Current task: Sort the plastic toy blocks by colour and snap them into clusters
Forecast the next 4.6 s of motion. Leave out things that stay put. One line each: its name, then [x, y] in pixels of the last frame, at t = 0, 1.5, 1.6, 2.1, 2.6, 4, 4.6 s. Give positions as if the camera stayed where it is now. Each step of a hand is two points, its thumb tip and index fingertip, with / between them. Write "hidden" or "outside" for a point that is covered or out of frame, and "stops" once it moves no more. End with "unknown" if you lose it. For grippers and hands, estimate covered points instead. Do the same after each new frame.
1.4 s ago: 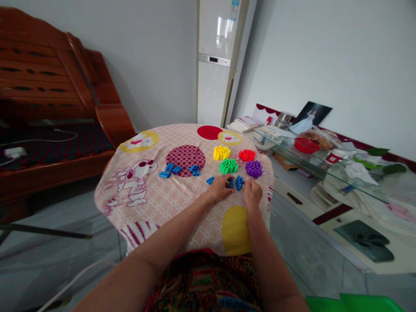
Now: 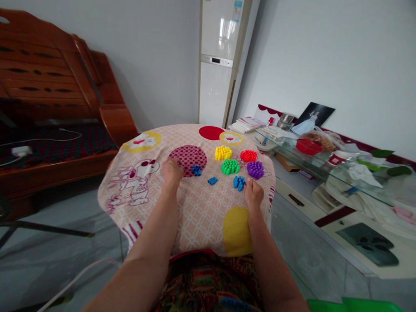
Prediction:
blue toy block: [195, 169] [195, 169] [195, 169] [195, 168] [195, 168] [231, 183] hidden
left hand: [181, 167]/[182, 163] [232, 187]/[234, 181] [232, 186]/[234, 179] [207, 164]/[206, 161] [198, 169]/[197, 166] [226, 186]/[232, 181] [203, 171]/[203, 168]

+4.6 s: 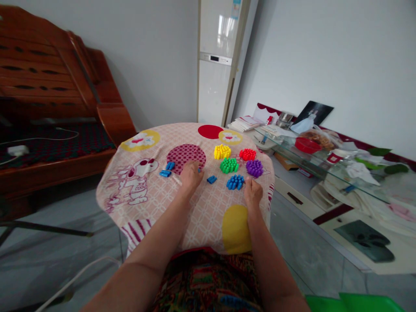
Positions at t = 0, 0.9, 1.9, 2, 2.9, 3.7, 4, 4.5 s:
blue toy block: [199, 171] [233, 185] hidden hidden hidden hidden hidden hidden
blue toy block: [170, 166] [170, 166] [170, 166] [170, 166] [192, 161] [229, 177] hidden hidden
left hand: [202, 170]/[202, 166] [236, 189]/[234, 188] [224, 175]/[222, 176] [208, 166]/[208, 164] [192, 165]/[193, 159] [227, 170]/[228, 174] [209, 171]/[208, 170] [214, 180]/[215, 181]

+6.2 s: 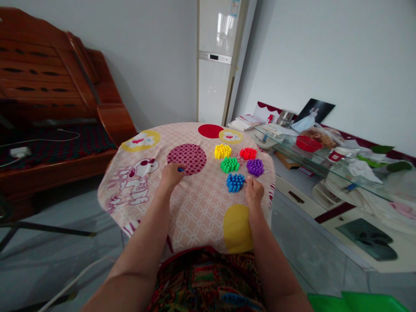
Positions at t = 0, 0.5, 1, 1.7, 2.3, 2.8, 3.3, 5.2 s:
blue toy block: [181, 169] [236, 181] hidden hidden hidden hidden hidden hidden
cluster of blue blocks: [235, 183] [235, 183] [235, 183] [235, 183] [238, 173] [213, 167] hidden hidden
cluster of green blocks: [230, 165] [230, 165] [230, 165] [230, 165] [230, 165] [210, 158] hidden hidden
cluster of purple blocks: [255, 167] [255, 167] [255, 167] [255, 167] [255, 167] [225, 167] hidden hidden
cluster of red blocks: [248, 153] [248, 153] [248, 153] [248, 153] [248, 153] [248, 153] [248, 153] [199, 163]
left hand: [184, 172]/[186, 168] [237, 185]/[238, 181] [249, 185]/[248, 184] [212, 167]/[213, 166] [241, 195]/[248, 186] [205, 161]/[206, 155] [189, 144]/[192, 144] [177, 147]/[178, 146]
right hand: [251, 177]/[245, 184] [252, 177]/[245, 183] [259, 177]/[249, 181] [258, 177]/[249, 181] [269, 167]/[271, 164] [221, 157]/[222, 153] [211, 143]/[210, 140] [183, 152]/[187, 156]

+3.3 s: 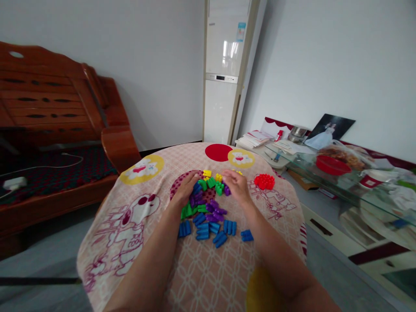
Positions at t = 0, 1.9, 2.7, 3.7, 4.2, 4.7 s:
cluster of red blocks: [264, 181] [209, 197] hidden hidden hidden hidden
pile of multicoloured blocks: [208, 206] [203, 210] [204, 207] [202, 207] [198, 204] [192, 196]
left hand: [198, 176]/[201, 173] [183, 178]/[185, 175] [187, 179]/[190, 178] [190, 185]/[190, 181] [175, 179]/[175, 174] [173, 180]/[175, 176]
right hand: [225, 177]/[222, 171] [190, 184]/[195, 188] [188, 242]/[180, 239] [214, 192]/[212, 193] [241, 248]/[240, 212] [182, 238]/[187, 206]

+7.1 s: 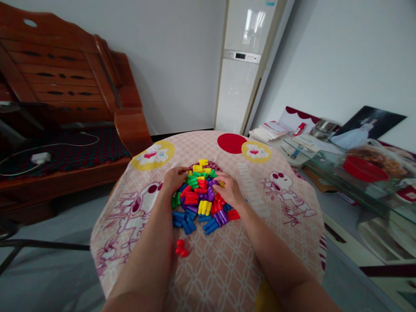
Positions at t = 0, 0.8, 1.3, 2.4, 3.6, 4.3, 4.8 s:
purple toy block: [215, 183] [282, 176] stops
purple toy block: [210, 194] [210, 194] [210, 192] [280, 176] stops
yellow toy block: hidden hidden hidden [212, 192] [212, 190] [262, 168] [272, 173]
right hand: [213, 184]/[211, 181] [280, 175]/[284, 172] [205, 200]/[203, 190] [281, 178]/[280, 177] [213, 196]/[211, 193] [261, 166]/[259, 164] [270, 171]/[268, 172]

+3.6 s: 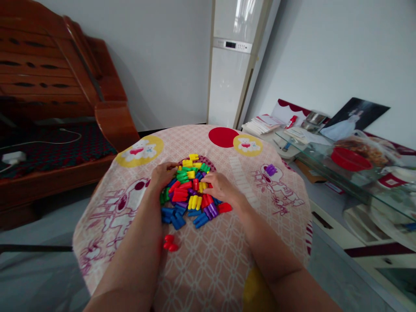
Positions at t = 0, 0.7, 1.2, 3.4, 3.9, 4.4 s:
yellow toy block: [203, 185] [253, 161] [262, 166] hidden hidden hidden
purple toy block: [211, 211] [211, 211] [211, 211] [277, 177] [281, 175] [276, 172]
right hand: [203, 191]/[201, 188] [250, 159]/[249, 157] [260, 164]/[258, 165] [288, 175]/[285, 173] [287, 174]/[286, 173] [283, 169]/[282, 170]

